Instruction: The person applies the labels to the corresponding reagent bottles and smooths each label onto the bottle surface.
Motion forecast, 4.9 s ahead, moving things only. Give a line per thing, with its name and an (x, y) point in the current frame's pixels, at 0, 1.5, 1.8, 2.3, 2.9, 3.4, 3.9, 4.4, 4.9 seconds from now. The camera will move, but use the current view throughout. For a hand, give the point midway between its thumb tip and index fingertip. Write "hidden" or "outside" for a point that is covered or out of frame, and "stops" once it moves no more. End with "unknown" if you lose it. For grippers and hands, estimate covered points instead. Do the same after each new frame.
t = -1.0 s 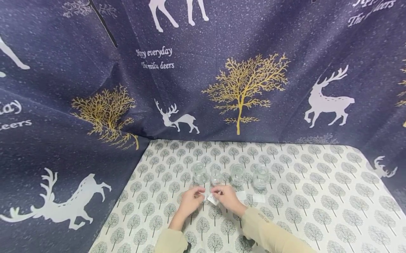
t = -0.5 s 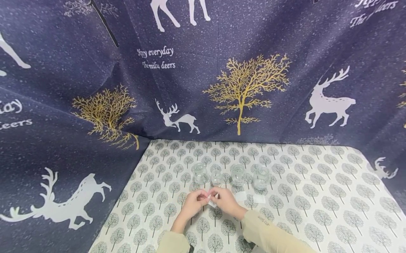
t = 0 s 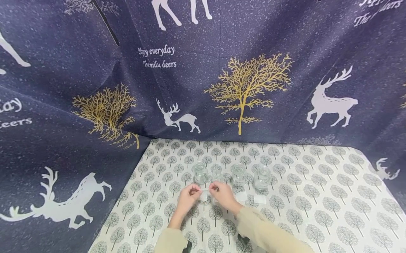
small white label: (205, 189) (201, 180) (200, 182) (200, 183) (196, 184) stops
left hand: (200, 192) (195, 179) (194, 173) (196, 174) (194, 179) stops
right hand: (208, 191) (203, 183) (204, 182) (202, 181) (198, 181) (199, 180) stops

